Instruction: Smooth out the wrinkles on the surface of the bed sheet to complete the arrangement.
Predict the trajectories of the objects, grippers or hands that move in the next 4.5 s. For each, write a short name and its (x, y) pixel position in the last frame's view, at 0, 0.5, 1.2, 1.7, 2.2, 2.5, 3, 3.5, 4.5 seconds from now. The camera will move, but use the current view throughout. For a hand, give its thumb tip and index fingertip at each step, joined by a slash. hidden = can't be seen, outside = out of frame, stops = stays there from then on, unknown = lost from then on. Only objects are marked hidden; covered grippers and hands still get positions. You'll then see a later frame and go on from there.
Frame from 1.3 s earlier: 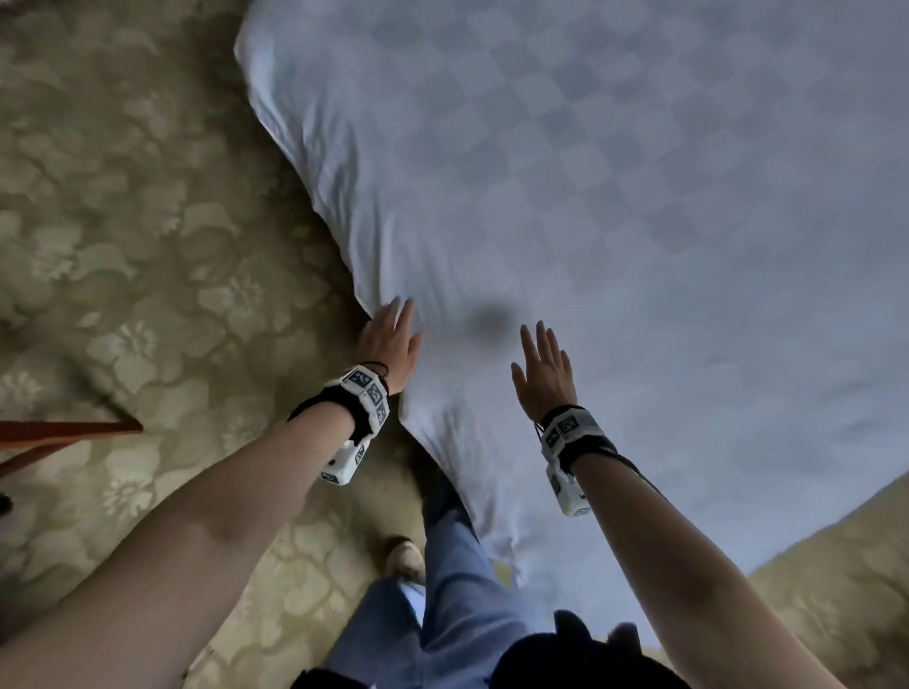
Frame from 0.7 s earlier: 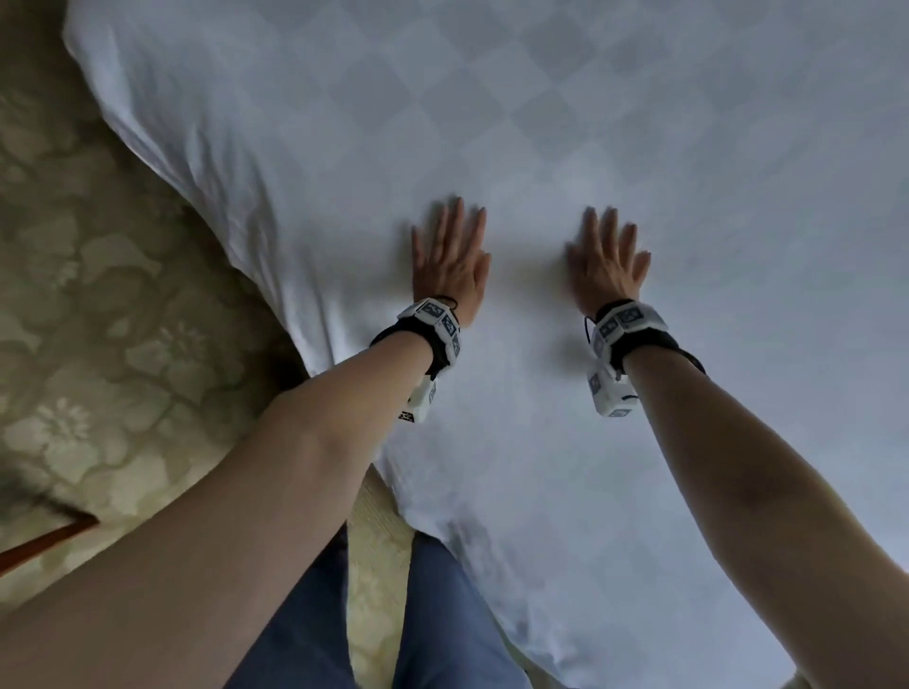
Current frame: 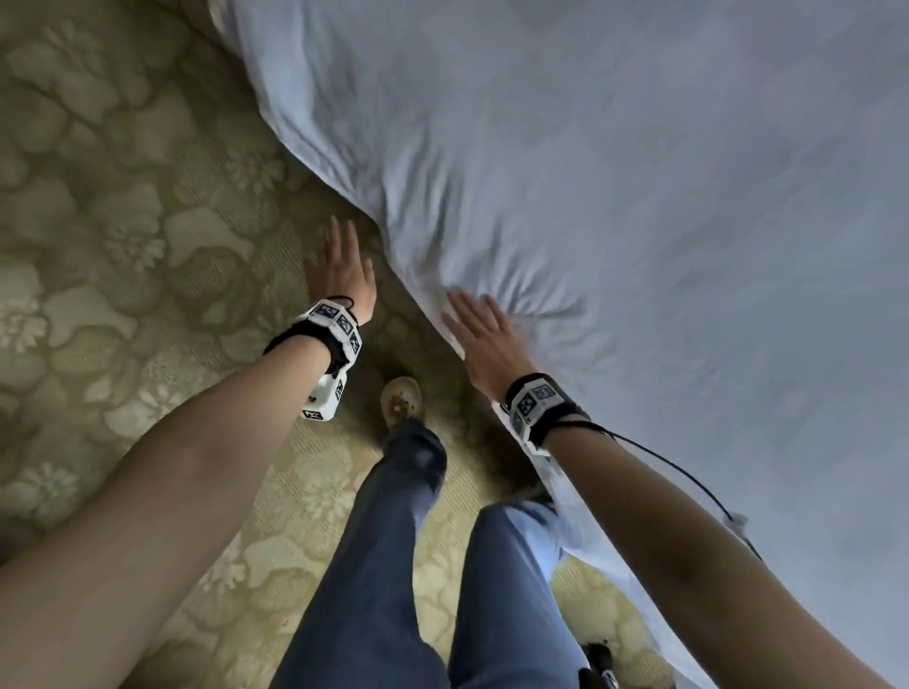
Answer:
white checkered bed sheet: (639, 241) (629, 162) (703, 27) (703, 27) (579, 91) (561, 101) outside stops
left hand: (366, 260)/(348, 223) (405, 117)/(393, 66) (223, 4)/outside outside outside (241, 3)/outside outside outside outside
right hand: (475, 348)/(443, 308) (505, 128)/(523, 79) (412, 52)/outside outside outside (271, 73)/(260, 33) outside outside outside

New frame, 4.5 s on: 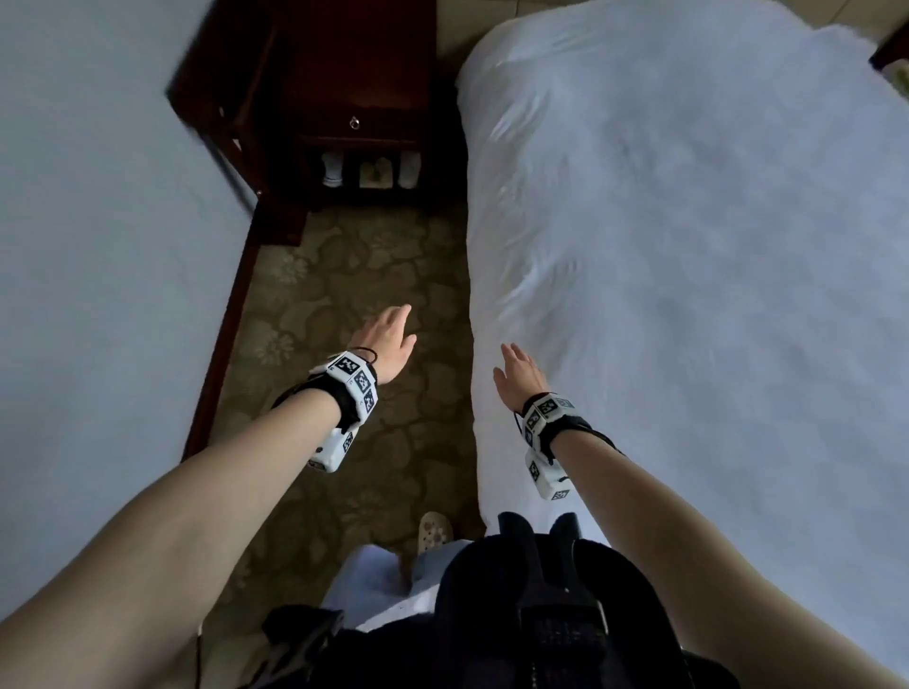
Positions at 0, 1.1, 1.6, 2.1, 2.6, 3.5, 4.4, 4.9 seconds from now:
white checkered bed sheet: (696, 298) (696, 298) (624, 312) (607, 261) (602, 210) (609, 144) (599, 63) (629, 50)
left hand: (412, 334)/(406, 304) (591, 232)/(602, 216) (504, 241)/(509, 217) (516, 189)/(529, 170) (477, 163)/(484, 145) (545, 103)/(560, 91) (520, 34)/(524, 30) (579, 27)/(592, 14)
right hand: (498, 367)/(505, 342) (652, 273)/(669, 262) (508, 276)/(511, 258) (562, 208)/(581, 196) (500, 183)/(505, 167) (594, 128)/(612, 132) (544, 22)/(549, 19) (630, 35)/(652, 28)

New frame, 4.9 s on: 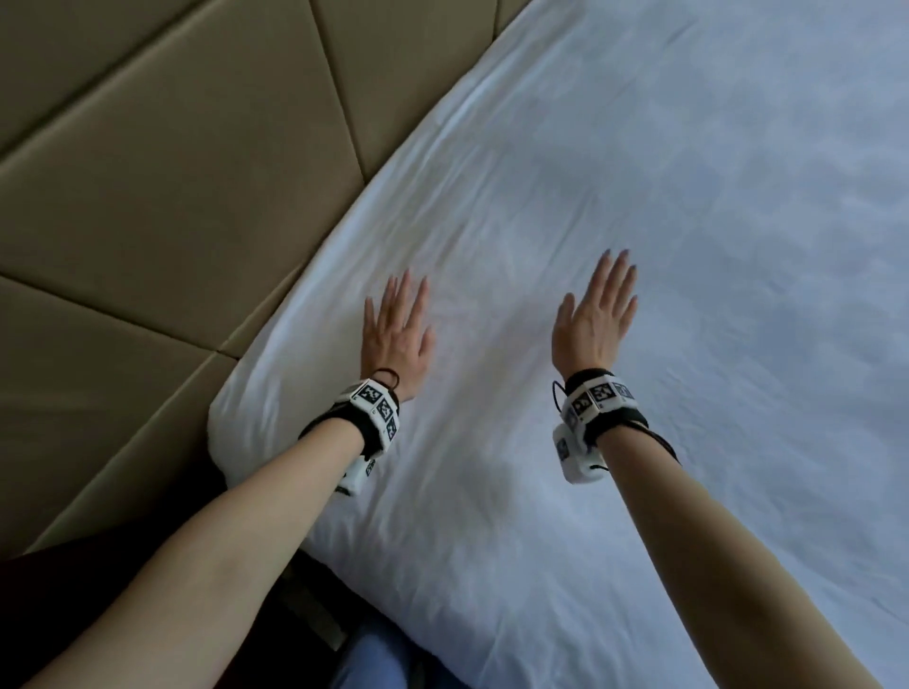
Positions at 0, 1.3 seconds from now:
white checkered bed sheet: (625, 355) (538, 313)
left hand: (427, 329)/(424, 279) (307, 345)/(298, 312)
right hand: (573, 297)/(612, 255) (348, 243)/(347, 221)

